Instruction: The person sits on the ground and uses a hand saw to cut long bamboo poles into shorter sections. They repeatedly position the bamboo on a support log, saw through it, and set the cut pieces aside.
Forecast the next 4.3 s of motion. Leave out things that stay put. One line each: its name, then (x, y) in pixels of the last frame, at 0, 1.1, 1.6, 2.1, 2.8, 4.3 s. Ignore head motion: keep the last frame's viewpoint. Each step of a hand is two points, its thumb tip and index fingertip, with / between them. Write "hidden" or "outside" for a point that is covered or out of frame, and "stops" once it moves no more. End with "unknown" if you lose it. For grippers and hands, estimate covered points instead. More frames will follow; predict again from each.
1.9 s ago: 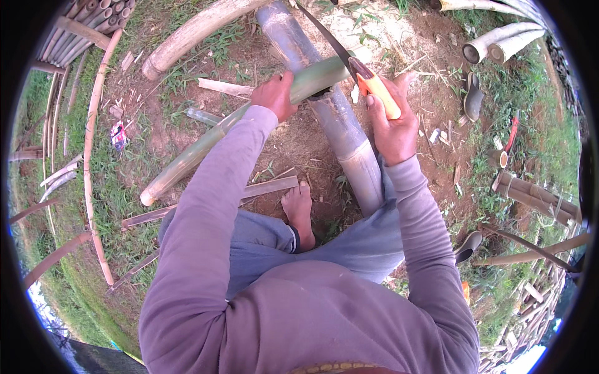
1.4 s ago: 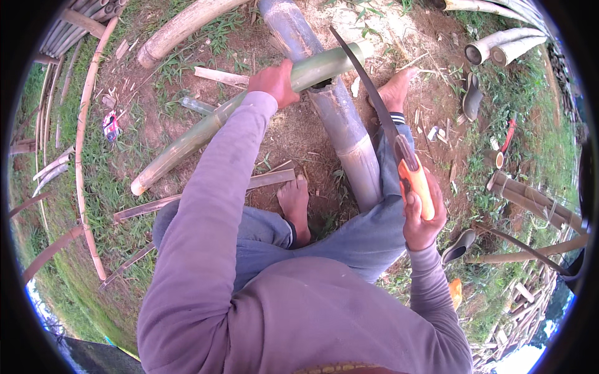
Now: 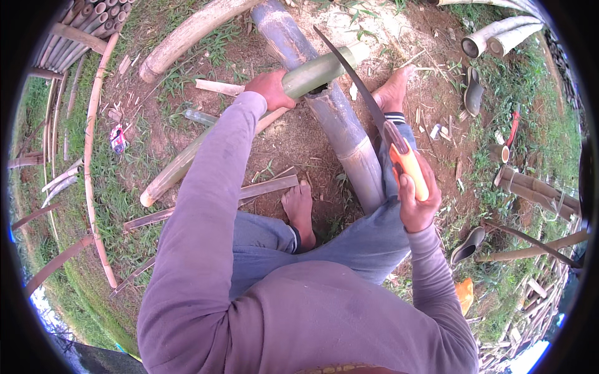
hand saw with orange handle: (382, 123) (396, 149) (393, 142) (388, 136) (351, 70) (362, 107)
right hand: (400, 164)/(409, 143) (407, 190)/(419, 168) (406, 180)/(415, 159) (403, 180)/(413, 160) (373, 113)/(385, 94) (379, 149)/(390, 129)

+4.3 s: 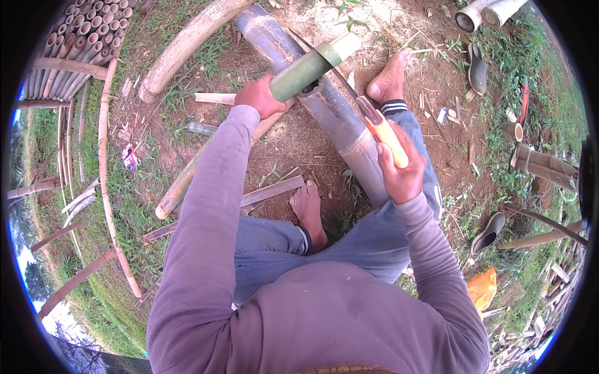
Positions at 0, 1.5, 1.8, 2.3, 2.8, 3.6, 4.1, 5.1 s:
hand saw with orange handle: (357, 99) (409, 60) (440, 88) (433, 96) stops
green bamboo section: (241, 116) (264, 101) (266, 98) (276, 93) (269, 98) hidden (463, 197) (470, 214)
small bamboo ring offcut: hidden (379, 55) (379, 55) (380, 53) (551, 307) hidden hidden hidden
long weathered bamboo pole: (204, 25) (204, 25) (204, 25) (204, 25) (204, 25) (204, 25) (204, 25) outside
right hand: (376, 141)/(385, 119) (419, 102)/(435, 86) (423, 115)/(436, 104) (368, 74)/(370, 62) (523, 302)/(524, 297) (396, 287)/(478, 338) (447, 247)/(469, 237) (405, 186)/(417, 174)

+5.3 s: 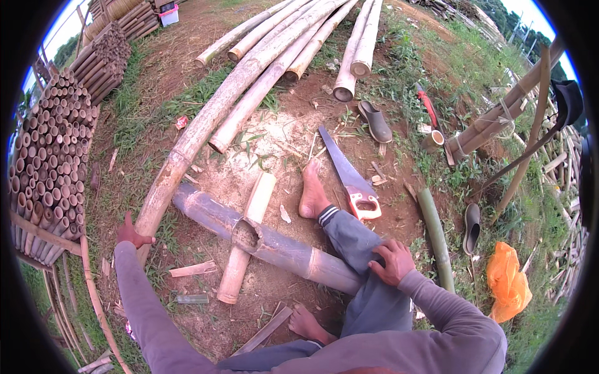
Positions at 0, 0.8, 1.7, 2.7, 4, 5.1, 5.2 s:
long weathered bamboo pole: (223, 101) (231, 167) (225, 179) (237, 158) (185, 332) stops
thin split bamboo strip: hidden hidden hidden hidden outside (225, 373) outside
left hand: (154, 243)/(128, 212) (197, 271)/(166, 253) (222, 244)/(212, 213) (216, 241)/(191, 205) (238, 367)/(226, 363) (235, 362)/(228, 359) (233, 361)/(226, 357)
right hand: (372, 266)/(375, 251) (369, 259)/(373, 246) (371, 259)/(374, 246) (371, 259)/(376, 244) (235, 348)/(221, 333) (281, 306)/(257, 296) (275, 306)/(249, 297)

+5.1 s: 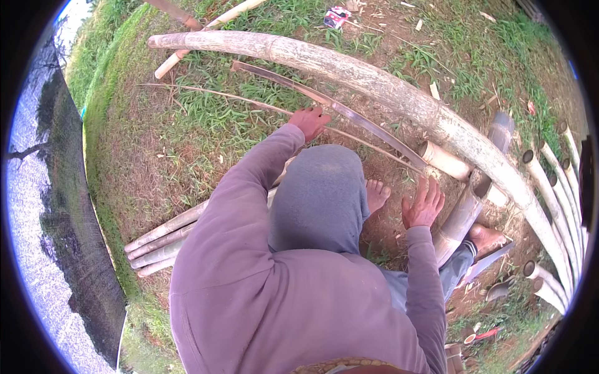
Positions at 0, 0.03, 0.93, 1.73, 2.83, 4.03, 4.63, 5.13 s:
hand saw with orange handle: (485, 264) (485, 264) (485, 264) (485, 264) (485, 264) (495, 222) (489, 194) (495, 177)
long weathered bamboo pole: (449, 129) (449, 129) (449, 129) (449, 129) (507, 172) (511, 177) stops
thin split bamboo strip: (299, 117) (296, 113) (285, 76) (309, 82) (413, 92) stops
left hand: (319, 131)/(322, 123) (323, 130)/(326, 122) (338, 98)/(356, 94) (363, 113)/(377, 102) (444, 119)/(456, 110) (462, 153)/(481, 128) (464, 152)/(481, 129) (467, 154)/(483, 133)
right hand: (405, 198)/(421, 178) (408, 194)/(425, 172) (442, 169)/(451, 158) (460, 176)/(471, 164) (482, 217)/(494, 215) (472, 257)/(481, 256) (471, 230)/(485, 225) (481, 209)/(494, 206)

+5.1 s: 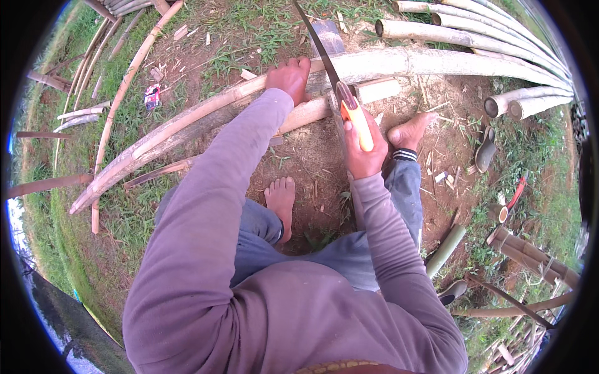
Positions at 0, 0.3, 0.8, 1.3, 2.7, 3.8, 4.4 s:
hand saw with orange handle: (338, 84) (355, 156) (327, 70) (330, 74) (348, 132) (348, 139) (357, 158)
long weathered bamboo pole: (348, 66) (342, 67) (346, 65) (339, 68) (327, 67) stops
thin split bamboo strip: (201, 110) (197, 113) (191, 115) (223, 176) stops
left hand: (307, 95)/(301, 64) (302, 97)/(296, 66) (305, 93)/(303, 63) (266, 111)/(258, 76) (265, 110)/(255, 82) (264, 108)/(255, 80) (265, 108)/(257, 76)
right hand: (345, 125)/(359, 107) (365, 205)/(377, 185) (339, 109)/(349, 94) (337, 116)/(352, 92) (355, 186)/(371, 164) (352, 195)/(370, 174) (359, 214)/(375, 194)

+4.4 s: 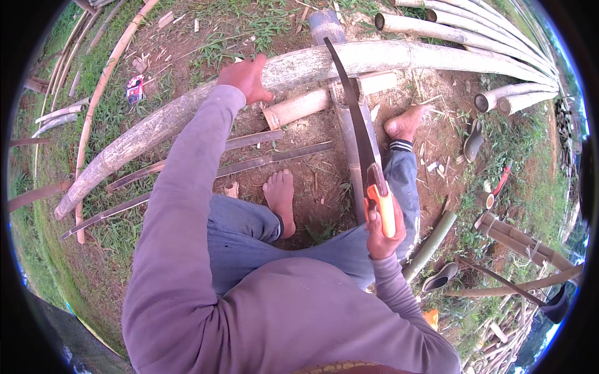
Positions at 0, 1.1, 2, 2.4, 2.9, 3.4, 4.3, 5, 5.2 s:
hand saw with orange handle: (367, 151) (362, 149) (343, 66) (343, 50) (348, 73) (348, 86) (356, 118) (370, 169) (363, 157)
long weathered bamboo pole: (348, 57) (344, 57) (350, 56) (356, 56) (355, 58) (349, 58) (343, 56) (359, 92) (354, 82)
left hand: (269, 98)/(260, 63) (269, 95)/(259, 64) (269, 94)/(262, 59) (272, 91)/(264, 54) (274, 100)/(265, 65) (271, 95)/(261, 65) (266, 98)/(258, 61) (276, 129)/(267, 93) (269, 119)/(261, 80)
right hand: (373, 208)/(386, 187) (369, 199)/(381, 180) (354, 108)/(366, 93) (351, 78)/(360, 67) (360, 116)/(370, 101) (359, 128)/(372, 110) (367, 170)/(379, 153) (383, 229)/(393, 207) (376, 218)/(385, 198)

